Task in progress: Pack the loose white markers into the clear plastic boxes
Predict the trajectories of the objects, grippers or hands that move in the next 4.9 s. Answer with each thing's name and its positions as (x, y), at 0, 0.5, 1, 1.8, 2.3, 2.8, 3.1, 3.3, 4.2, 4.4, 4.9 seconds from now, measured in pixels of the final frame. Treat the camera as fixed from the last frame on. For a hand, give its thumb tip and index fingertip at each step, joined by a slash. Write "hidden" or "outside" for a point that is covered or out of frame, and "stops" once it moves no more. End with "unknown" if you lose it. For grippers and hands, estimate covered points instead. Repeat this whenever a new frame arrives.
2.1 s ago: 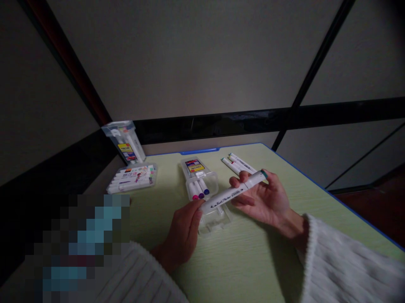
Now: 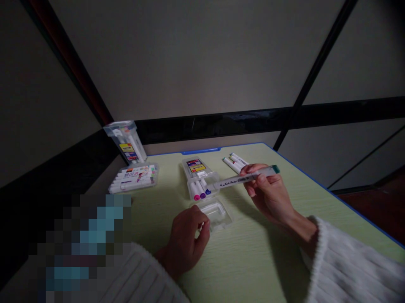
white marker with dark teal ends: (243, 179) (242, 181) (241, 184) (237, 187) (235, 188) (227, 190) (224, 192) (223, 193) (219, 194) (218, 193) (215, 191)
left hand: (205, 222)/(209, 229) (207, 223)/(209, 233) (209, 225)/(211, 234) (220, 222)/(221, 225) (223, 225)/(223, 232) (224, 224)/(224, 232) (224, 225)/(225, 232) (224, 226)/(224, 232) (221, 229)/(236, 213) (220, 228)/(235, 211) (217, 225)/(230, 217)
right hand: (258, 175)/(250, 173) (252, 183)/(246, 179) (246, 189)/(242, 183) (240, 194)/(237, 186) (235, 199)/(233, 191) (224, 203)/(223, 194) (222, 206)/(221, 195) (221, 209)/(220, 196) (221, 212)/(218, 197) (221, 211)/(217, 197) (220, 208)/(215, 197)

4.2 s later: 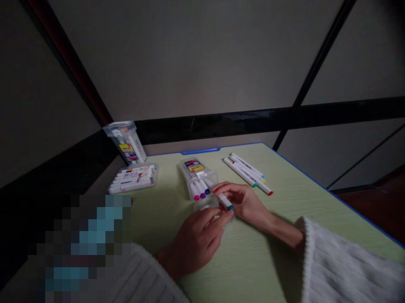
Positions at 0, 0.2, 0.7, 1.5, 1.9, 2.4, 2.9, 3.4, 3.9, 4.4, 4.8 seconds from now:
white marker with dark teal ends: (218, 194) (217, 194) (214, 192) (212, 186) (210, 186) stops
left hand: (220, 229)/(234, 213) (218, 228)/(233, 212) (216, 225)/(228, 217) (216, 225)/(222, 231) (216, 225)/(223, 230) (217, 226)/(223, 231) stops
right hand: (220, 212)/(216, 197) (220, 211)/(216, 197) (218, 208)/(214, 197) (219, 198)/(215, 189) (217, 200)/(213, 190) (216, 200)/(211, 192) (226, 201)/(214, 193) (225, 201)/(232, 197) (222, 201)/(230, 197) (219, 201)/(230, 198) (216, 200)/(230, 198)

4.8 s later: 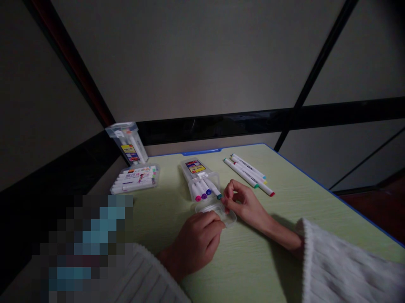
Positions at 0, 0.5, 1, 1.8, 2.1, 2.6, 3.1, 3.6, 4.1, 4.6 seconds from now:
left hand: (220, 228)/(226, 235) (221, 229)/(227, 235) (222, 230)/(228, 236) (222, 230)/(228, 236) (222, 230)/(229, 236) (222, 230)/(228, 237) (221, 230)/(226, 237) (215, 230)/(229, 225) (214, 232)/(228, 230) (214, 232)/(228, 230)
right hand: (219, 201)/(232, 199) (218, 198)/(231, 198) (216, 196)/(228, 195) (216, 197)/(226, 195) (216, 196)/(227, 196) (216, 199)/(225, 199) (230, 189)/(234, 196) (237, 181)/(234, 170) (246, 177)/(247, 170) (244, 183)/(241, 179)

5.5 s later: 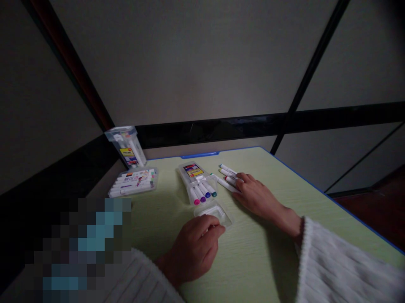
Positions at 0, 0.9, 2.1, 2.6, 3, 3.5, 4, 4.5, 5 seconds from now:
white marker with bright green ends: (230, 186) (232, 165) (221, 206) (219, 210) (220, 212) (221, 212) (222, 213) (219, 207) (218, 205)
left hand: (212, 234)/(227, 232) (210, 232)/(224, 226) (214, 226)/(213, 207) (215, 224)/(219, 207) (218, 225)/(223, 208) (218, 227)/(222, 209) (219, 230)/(223, 212) (208, 220)/(215, 209) (206, 215)/(215, 216)
right hand: (236, 191)/(235, 187) (242, 175)/(243, 174) (234, 187)/(227, 187) (233, 190)/(225, 190) (233, 193)/(229, 195) (231, 195)/(232, 198) (232, 195)/(233, 199) (232, 199)/(227, 196) (232, 200)/(229, 200)

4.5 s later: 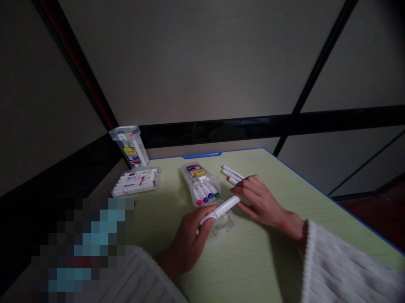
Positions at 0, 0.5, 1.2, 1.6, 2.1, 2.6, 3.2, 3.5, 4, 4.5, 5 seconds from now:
left hand: (211, 220)/(218, 210) (210, 215)/(218, 216) (205, 211)/(214, 225) (207, 212)/(212, 206) (213, 218)/(216, 216) (207, 210)/(202, 230) (198, 201)/(192, 221) (196, 202)/(193, 222) (204, 211)/(203, 232) (218, 231)/(213, 237) (215, 225)/(215, 236)
right hand: (235, 200)/(231, 197) (235, 201)/(232, 200) (233, 207)/(230, 201) (230, 211)/(232, 206) (232, 215)/(237, 211) (230, 218)/(236, 212) (233, 201)/(238, 199) (240, 190)/(240, 189) (242, 180)/(240, 185) (240, 177)/(240, 181) (244, 182)/(242, 183)

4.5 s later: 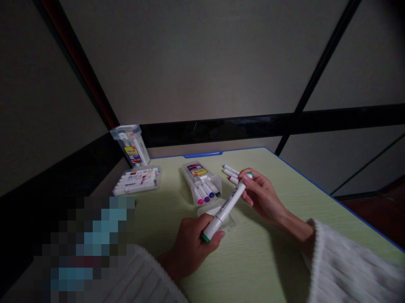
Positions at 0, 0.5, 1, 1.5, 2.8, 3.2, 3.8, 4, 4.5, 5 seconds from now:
white marker with bright green ends: (229, 205) (230, 204) (234, 204) (237, 205) (244, 184) (243, 180) (238, 181) (236, 182) (231, 184) (228, 186)
left hand: (220, 231)/(215, 238) (217, 225)/(216, 237) (217, 226)/(216, 240) (218, 224)/(218, 238) (217, 230)/(216, 243) (217, 231)/(217, 244) (218, 233)/(218, 246) stops
right hand: (242, 177)/(242, 181) (246, 182)/(243, 183) (249, 192)/(238, 191) (250, 193)/(245, 192) (260, 170)/(254, 173) (258, 171)/(253, 171) (255, 173)/(246, 173) (253, 174)/(244, 175) (252, 179)/(236, 178) (244, 185)/(230, 181)

